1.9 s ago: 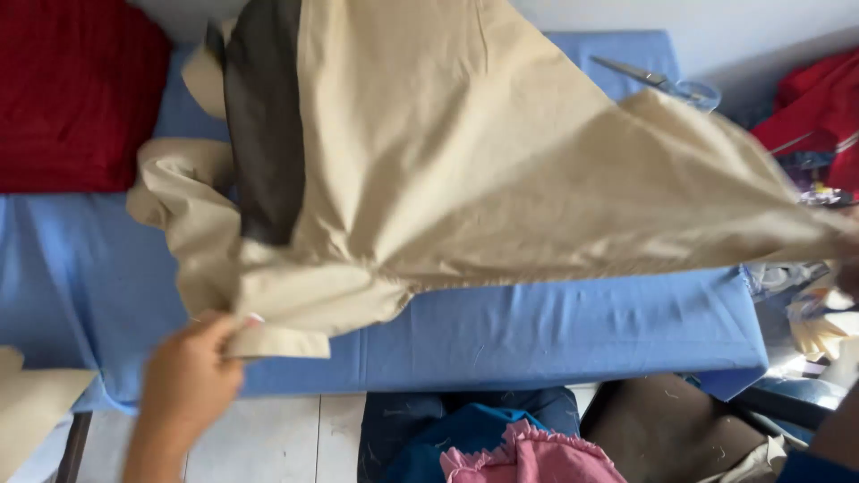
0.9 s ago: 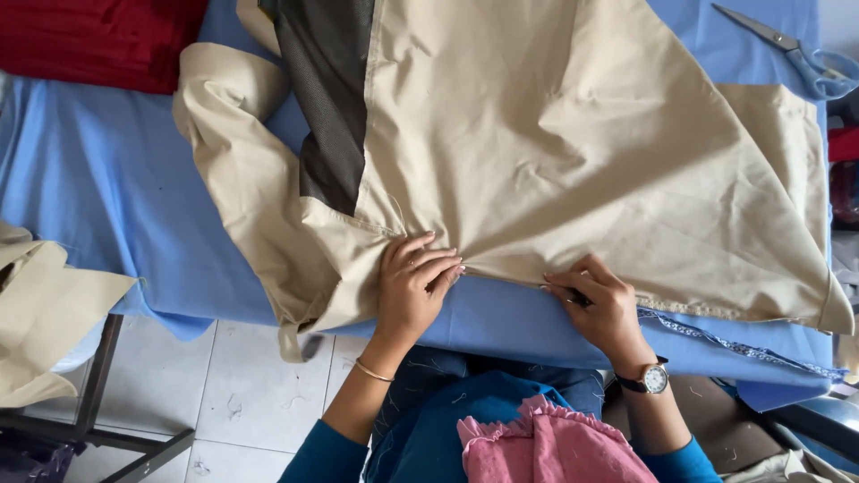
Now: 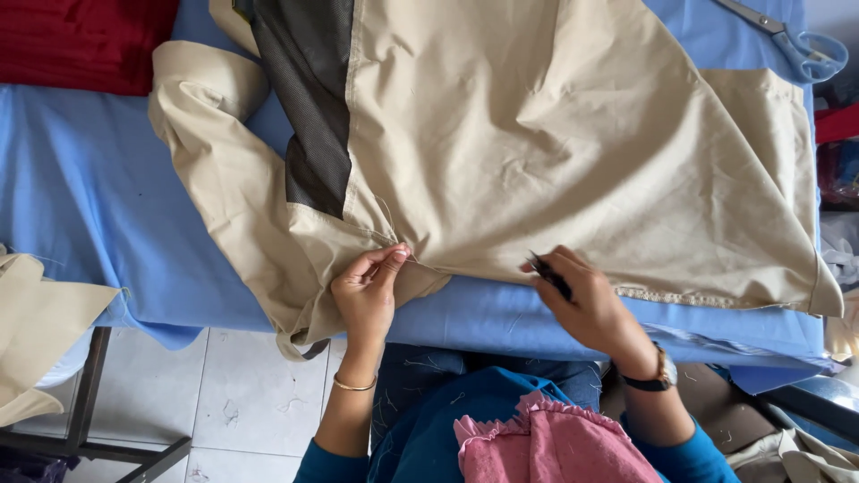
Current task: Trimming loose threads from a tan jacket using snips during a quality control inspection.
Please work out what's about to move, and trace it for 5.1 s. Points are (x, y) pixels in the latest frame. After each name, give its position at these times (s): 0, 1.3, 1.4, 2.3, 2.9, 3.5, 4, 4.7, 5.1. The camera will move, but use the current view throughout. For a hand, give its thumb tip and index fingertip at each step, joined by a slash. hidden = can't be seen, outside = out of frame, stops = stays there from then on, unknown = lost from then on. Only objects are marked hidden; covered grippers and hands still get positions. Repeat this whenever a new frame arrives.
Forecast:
black thread snips with blue cord: (550, 276) (460, 263) (461, 259) (438, 249) (374, 206) (374, 211) (448, 198) (565, 229) (539, 238)
left hand: (406, 251)/(403, 248) (380, 245)/(375, 242) (376, 227)/(369, 225) (344, 235)/(353, 232) (353, 240)/(361, 239) (355, 241)/(362, 241) (330, 282)/(336, 275) (251, 241)/(221, 221) (274, 163)/(267, 167)
right hand: (530, 278)/(525, 270) (448, 269)/(454, 274) (454, 264)/(457, 273) (428, 259)/(437, 256) (369, 214)/(388, 210) (370, 218)/(388, 214) (430, 202)/(447, 211) (547, 225)/(551, 218) (515, 240)/(519, 233)

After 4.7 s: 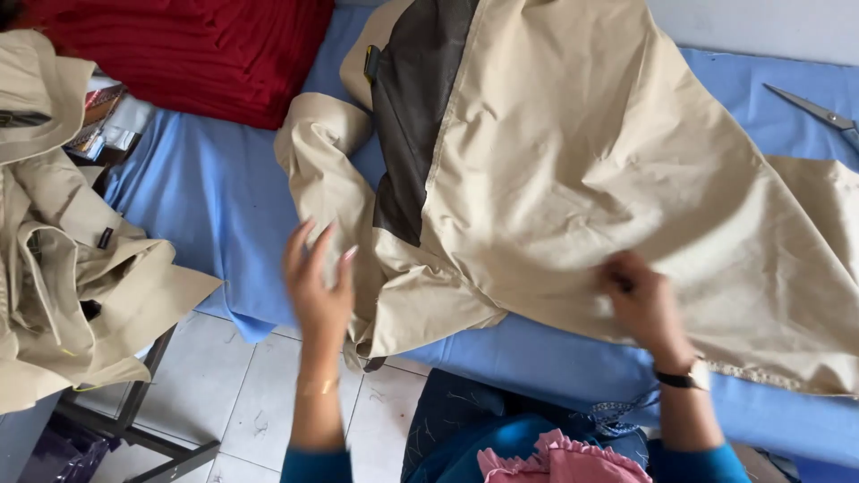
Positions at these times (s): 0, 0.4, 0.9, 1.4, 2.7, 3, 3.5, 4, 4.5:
tan jacket with dark mesh panel: (550, 181) (550, 182) (550, 181) (550, 181) (537, 184) (535, 182) (535, 185) (585, 178) (593, 184)
black thread snips with blue cord: (621, 280) (595, 285) (591, 286) (525, 289) (424, 304) (427, 303) (418, 314) (816, 290) hidden
left hand: (345, 249)/(328, 229) (366, 189)/(360, 193) (238, 277)/(242, 277) (276, 370)/(254, 364) (391, 298)/(398, 308) (393, 297)/(399, 308) (398, 304)/(397, 316) (407, 231)/(368, 203) (319, 182)/(325, 180)
right hand: (604, 274)/(608, 268) (572, 284)/(576, 278) (571, 284)/(576, 277) (496, 289)/(502, 276) (418, 312)/(422, 299) (419, 306)/(422, 299) (410, 322)/(416, 312) (785, 272)/(801, 263) outside

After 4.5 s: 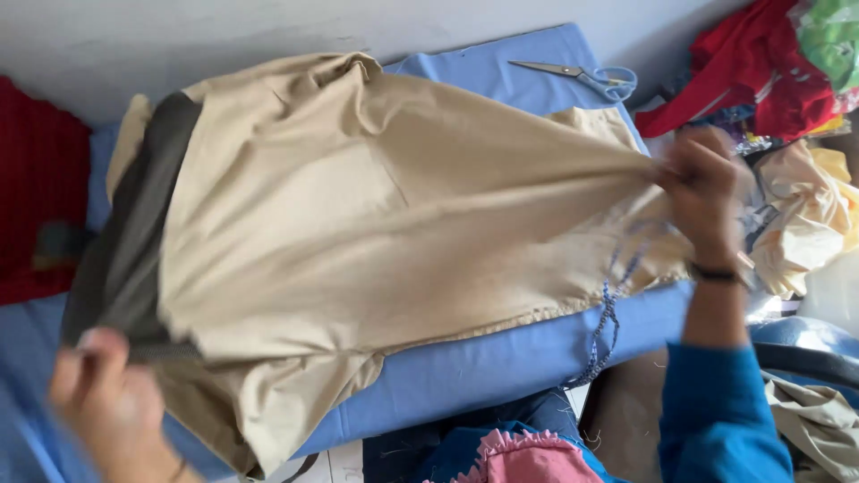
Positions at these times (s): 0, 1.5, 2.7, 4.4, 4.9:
tan jacket with dark mesh panel: (369, 228) (361, 288) (366, 300) hidden (382, 232)
left hand: (107, 344)/(114, 339) (127, 352)/(70, 397) (188, 361)/(167, 393) unknown
right hand: (656, 176)/(666, 176) (524, 283)/(512, 281) (756, 349)/(756, 366) unknown

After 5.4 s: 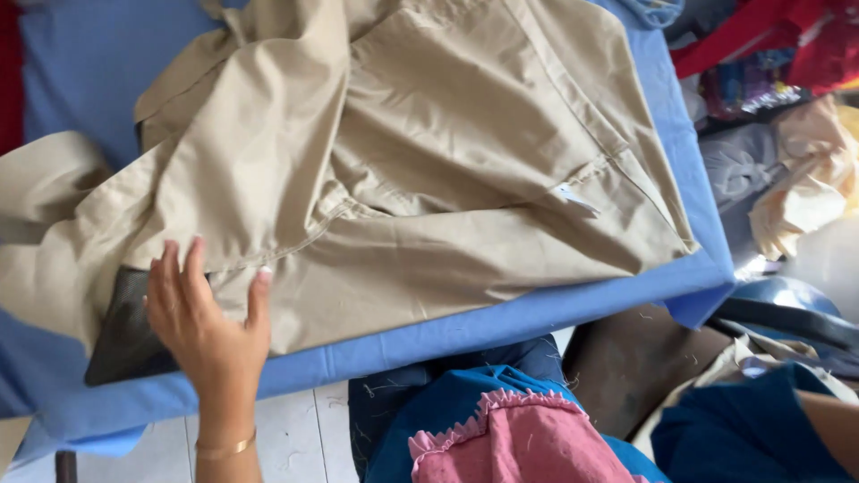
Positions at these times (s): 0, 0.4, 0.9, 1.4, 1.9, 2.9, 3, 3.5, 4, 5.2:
tan jacket with dark mesh panel: (356, 181) (366, 182) (346, 169) (385, 164) (380, 163) (380, 158) (382, 156) (383, 160) (379, 163) (389, 153)
black thread snips with blue cord: hidden (655, 207) (742, 237) (690, 242) hidden hidden hidden (727, 308) hidden (651, 343)
left hand: (260, 273)/(199, 243) (240, 271)/(238, 290) (206, 320)/(188, 298) (380, 309)/(392, 299) stops
right hand: (782, 144)/(802, 125) (625, 208)/(654, 195) (716, 223)/(713, 217) (666, 224)/(678, 235) (683, 245)/(702, 231) (708, 287)/(719, 278) (681, 277)/(706, 244) (709, 302)/(705, 309) (612, 370)/(610, 376) (630, 332)/(631, 339)

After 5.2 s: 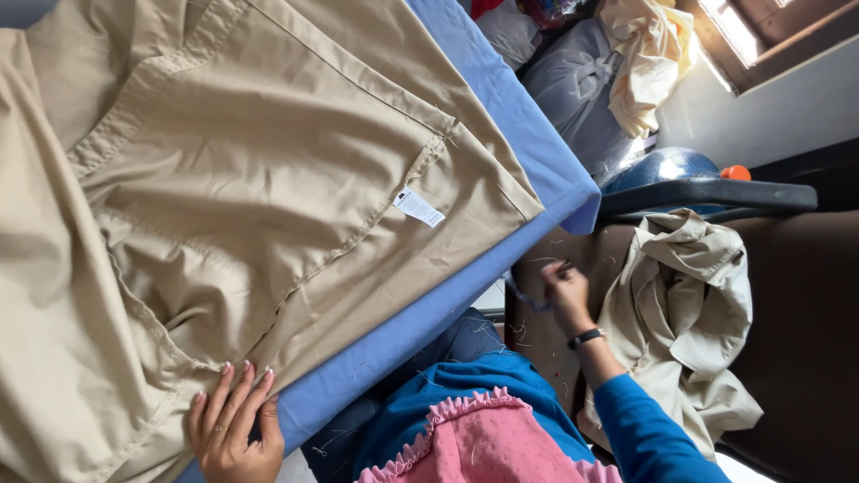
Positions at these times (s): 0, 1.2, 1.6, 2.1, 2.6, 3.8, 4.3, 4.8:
tan jacket with dark mesh panel: (208, 215) (220, 218) (209, 243) (209, 243) (209, 243) (209, 243) (209, 243) (203, 227)
black thread snips with blue cord: (564, 270) (579, 255) (564, 290) (455, 353) (444, 368) (622, 201) (528, 158) (465, 131)
left hand: (266, 388)/(269, 373) (269, 385)/(272, 375) (438, 387)/(417, 317) (443, 387)/(467, 346) (445, 372)/(441, 360) unknown
right hand: (543, 267)/(547, 273) (559, 260)/(547, 247) (543, 296)/(499, 300) (442, 379)/(432, 414) (430, 412)/(448, 432) (648, 183)/(604, 204) (499, 164)/(505, 147) (446, 134)/(461, 129)

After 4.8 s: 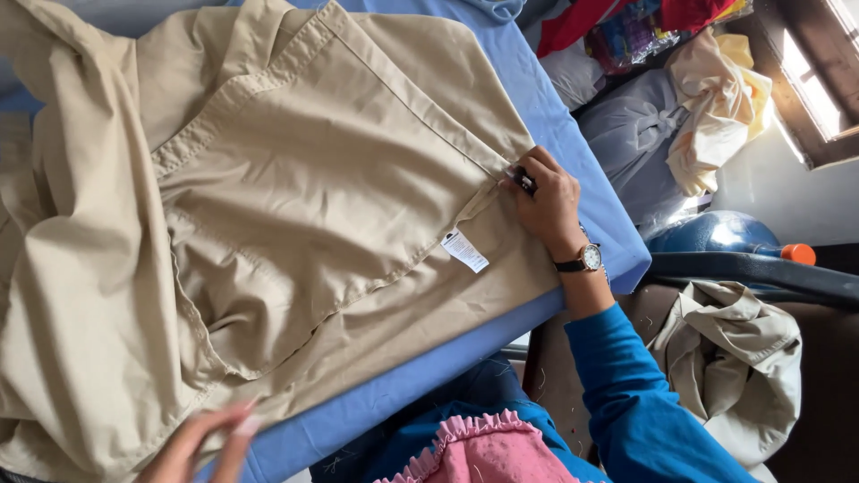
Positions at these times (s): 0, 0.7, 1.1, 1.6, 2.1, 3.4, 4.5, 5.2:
tan jacket with dark mesh panel: (255, 235) (267, 221) (270, 210) (265, 205) (271, 210) (266, 211) (260, 218) (261, 221)
black thread snips with blue cord: (521, 178) (548, 179) (522, 186) (508, 183) (553, 179) (513, 189) (519, 188) (521, 172)
left hand: (272, 472)/(264, 450) (504, 173)/(502, 168) (496, 168)/(490, 173) (497, 165)/(489, 174) (513, 179)/(502, 164) (502, 155)/(499, 166) (480, 177)/(465, 144) (459, 195)/(472, 203)
right hand: (501, 179)/(517, 176) (525, 165)/(526, 164) (517, 193)/(527, 187) (504, 189)/(517, 191) (548, 177)/(547, 184) (506, 196)/(521, 189) (497, 189)/(507, 179) (498, 174)/(507, 159)

